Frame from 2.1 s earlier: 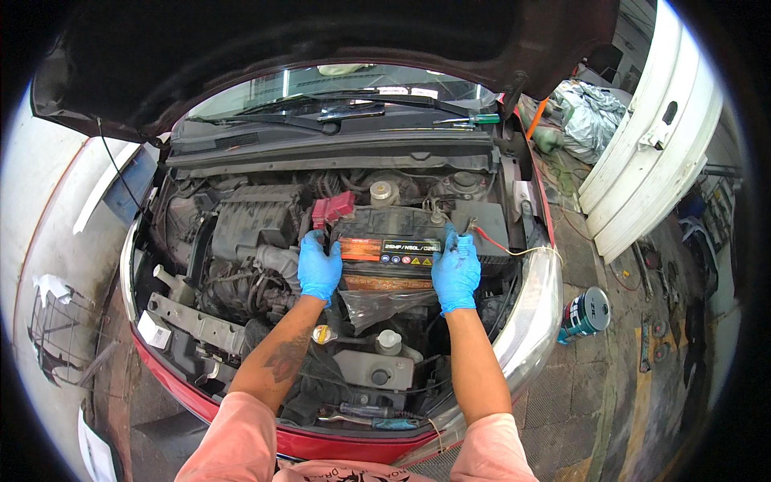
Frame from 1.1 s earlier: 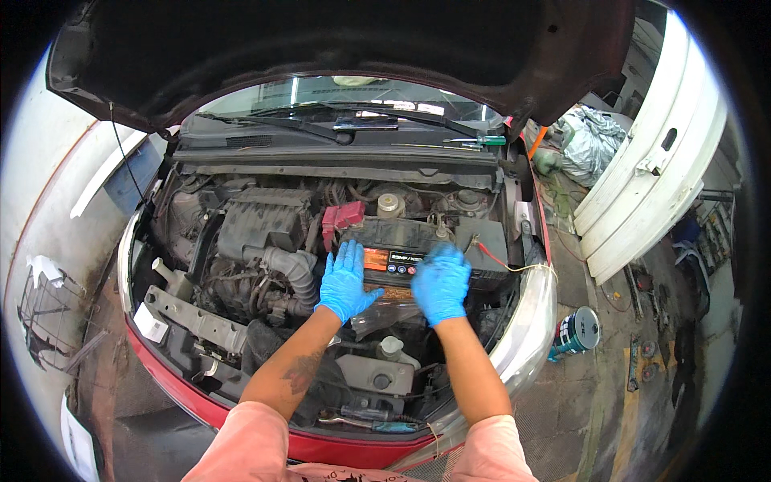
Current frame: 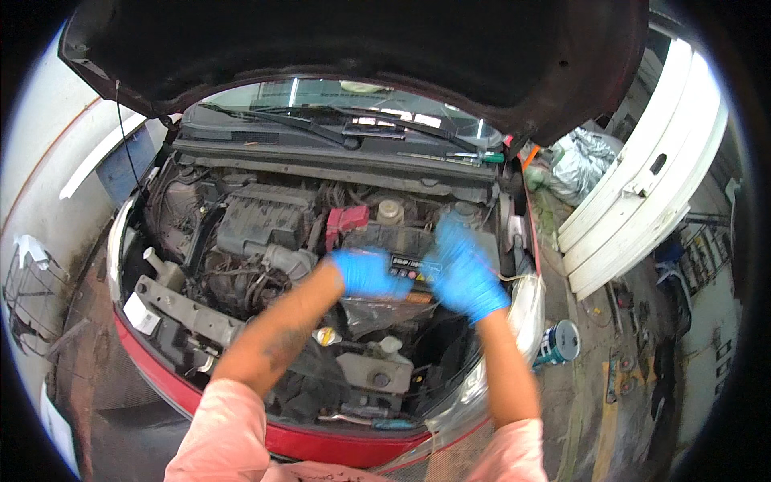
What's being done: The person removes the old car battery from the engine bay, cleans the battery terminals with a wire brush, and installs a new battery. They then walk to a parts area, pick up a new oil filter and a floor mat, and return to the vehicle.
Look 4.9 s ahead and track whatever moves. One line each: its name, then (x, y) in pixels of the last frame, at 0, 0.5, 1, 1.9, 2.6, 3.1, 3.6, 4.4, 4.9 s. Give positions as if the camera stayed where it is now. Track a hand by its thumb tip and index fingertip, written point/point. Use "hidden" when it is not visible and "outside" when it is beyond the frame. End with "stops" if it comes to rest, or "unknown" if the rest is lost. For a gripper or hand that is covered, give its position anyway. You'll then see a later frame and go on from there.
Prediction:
small white cardboard box: (141, 315) (141, 315) (145, 313) (241, 425) (222, 426) (212, 422) (211, 422) (216, 427) (211, 419)
left hand: (398, 279)/(398, 233) (260, 399)/(249, 387) (160, 339)/(131, 318) (212, 441)/(204, 401) (222, 435)/(233, 402) (213, 429)/(225, 399) (214, 434)/(221, 397) (216, 431)/(220, 400) (205, 413)/(220, 393)
right hand: (434, 254)/(447, 216) (365, 409)/(353, 396) (310, 441)/(304, 436) (278, 433)/(273, 410) (220, 448)/(242, 403) (222, 448)/(224, 405) (218, 449)/(219, 406) (220, 453)/(230, 432) (201, 446)/(221, 433)

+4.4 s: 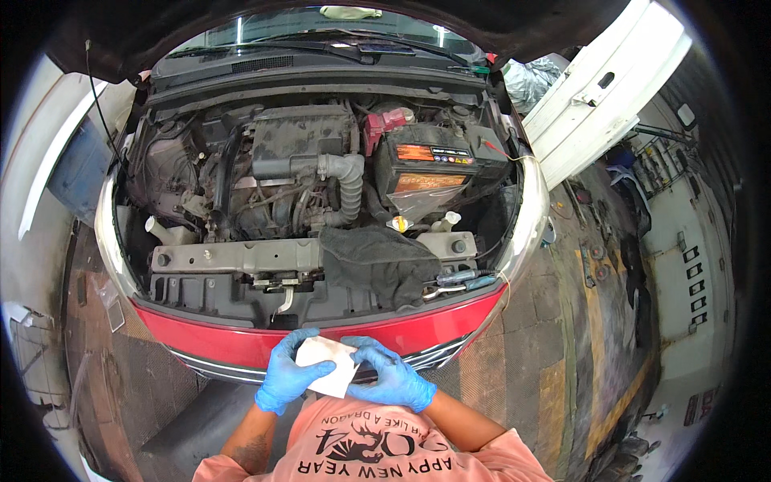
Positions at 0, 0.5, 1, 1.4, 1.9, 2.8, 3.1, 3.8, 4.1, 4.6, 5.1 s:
small white cardboard box: (326, 364) (321, 357) (347, 377) (453, 402) (571, 407) (604, 435) (614, 456) outside outside hidden hidden
left hand: (333, 367)/(315, 333) (321, 349)/(316, 324) (355, 374)/(362, 345) (467, 397)/(465, 375) (548, 417)/(570, 394) (599, 436)/(611, 433) (606, 460)/(613, 452) outside unknown
right hand: (347, 389)/(349, 358) (327, 393)/(343, 363) (359, 415)/(367, 399) (464, 435)/(461, 420) (551, 418)/(556, 405) (604, 436)/(601, 435) (607, 463)/(604, 463) outside unknown

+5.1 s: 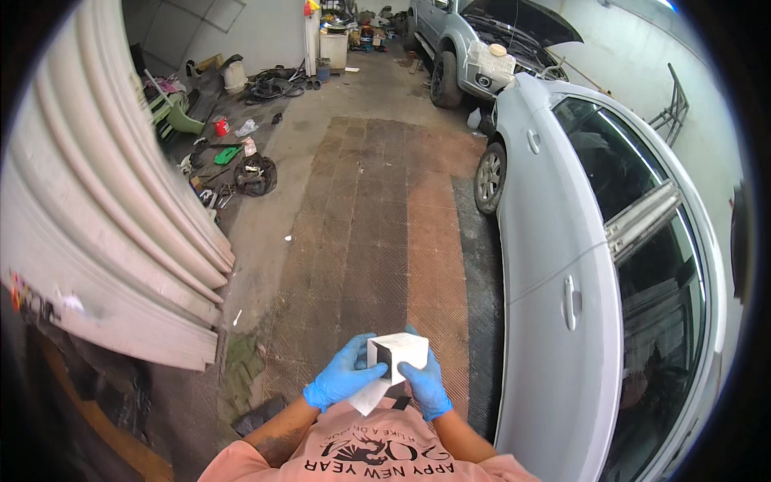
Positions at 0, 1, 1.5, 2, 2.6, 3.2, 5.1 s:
small white cardboard box: (399, 357) (393, 128) (402, 32) (373, 58) (395, 22) (387, 33) (371, 19)
black oil filter: (383, 359) (390, 103) (394, 33) (382, 34) (373, 34) (376, 24) (378, 22)
left hand: (382, 369)/(376, 338) (384, 100)/(379, 96) (328, 45)/(338, 46) (367, 41)/(376, 42) (368, 34)/(374, 33) (372, 22)/(378, 26) (378, 21)/(378, 23)
right hand: (396, 366)/(409, 330) (381, 110)/(381, 108) (395, 31)/(408, 29) (374, 37)/(373, 31) (398, 22)/(399, 23) (389, 26)/(391, 29) (393, 18)/(392, 18)

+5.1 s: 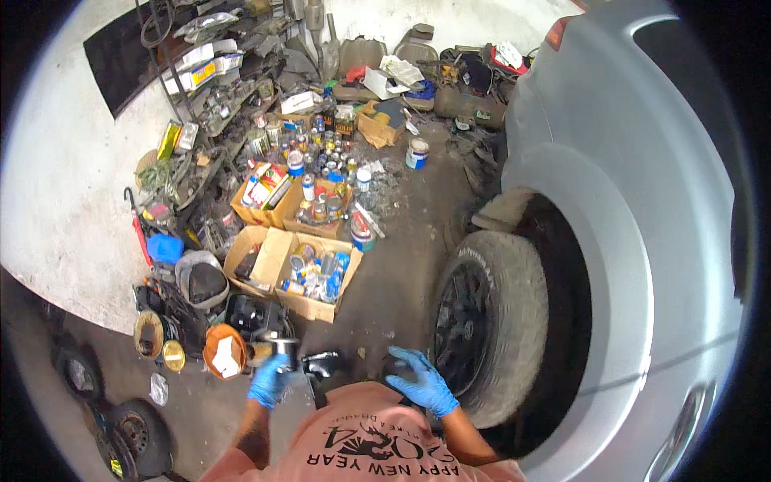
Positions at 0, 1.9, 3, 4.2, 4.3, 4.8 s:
black oil filter: (283, 353) (357, 146) hidden hidden (434, 88) (443, 111)
gray sandpaper sheet: hidden (324, 89) (319, 92) (313, 102) (310, 99) (325, 89)
left hand: (284, 353)/(289, 347) (367, 142)/(359, 147) (420, 98)/(422, 103) (430, 86)/(434, 92) (431, 85)/(435, 91) (435, 106)/(444, 113)
right hand: (388, 378)/(392, 346) (421, 122)/(418, 124) (329, 101)/(330, 102) (325, 116)/(319, 119) (321, 113)/(315, 115) (329, 109)/(321, 118)

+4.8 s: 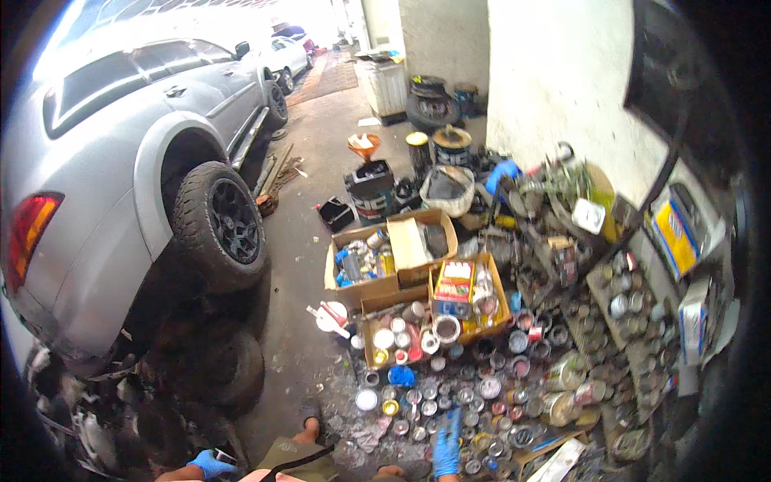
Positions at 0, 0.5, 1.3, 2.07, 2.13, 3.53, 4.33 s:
black oil filter: (224, 459) (196, 386) (225, 334) (238, 332) (236, 322) (270, 109) (322, 70)
gray sandpaper sheet: (451, 423) (312, 335) (298, 406) (317, 340) (304, 331) (270, 98) (318, 58)
left hand: (237, 471)/(228, 465) (203, 390)/(202, 383) (228, 341)/(230, 335) (239, 339)/(241, 333) (239, 327)/(244, 323) (271, 108)/(274, 108) (322, 70)/(323, 70)
right hand: (442, 426)/(454, 412) (347, 328)/(344, 331) (319, 430)/(318, 436) (348, 353)/(358, 358) (333, 354)/(344, 359) (278, 115)/(277, 120) (326, 71)/(325, 74)

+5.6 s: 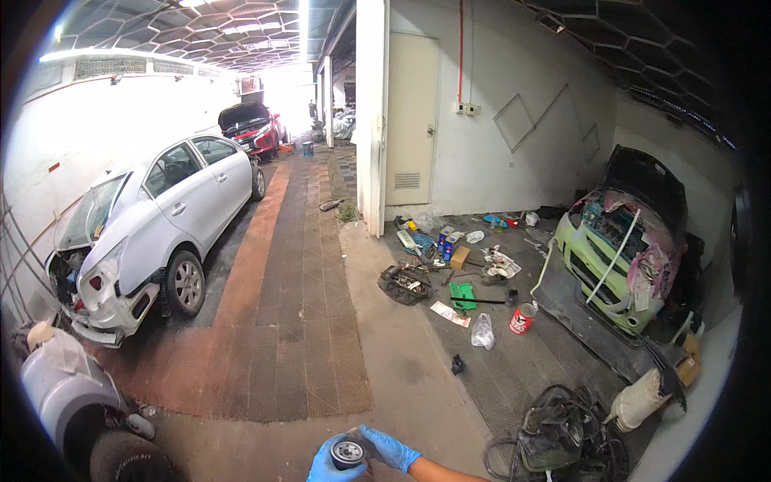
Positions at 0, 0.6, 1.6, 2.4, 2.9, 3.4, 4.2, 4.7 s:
black oil filter: (347, 454) (366, 275) (316, 179) (295, 162) (290, 157) (279, 151) (274, 145) (269, 140)
gray sandpaper sheet: (361, 442) (375, 280) (326, 186) (313, 171) (311, 162) (318, 172) (290, 153) (272, 141)
left hand: (370, 467)/(352, 434) (369, 284)/(373, 274) (321, 179)/(317, 179) (300, 161)/(296, 163) (294, 156)/(290, 158) (283, 150)/(280, 152) (277, 144)/(274, 146) (272, 140)/(270, 141)
right hand: (361, 428)/(345, 434) (371, 282)/(361, 286) (328, 192)/(326, 195) (317, 168)/(318, 170) (313, 161)/(314, 162) (317, 171)/(317, 172) (292, 152)/(292, 154) (273, 142)/(272, 144)

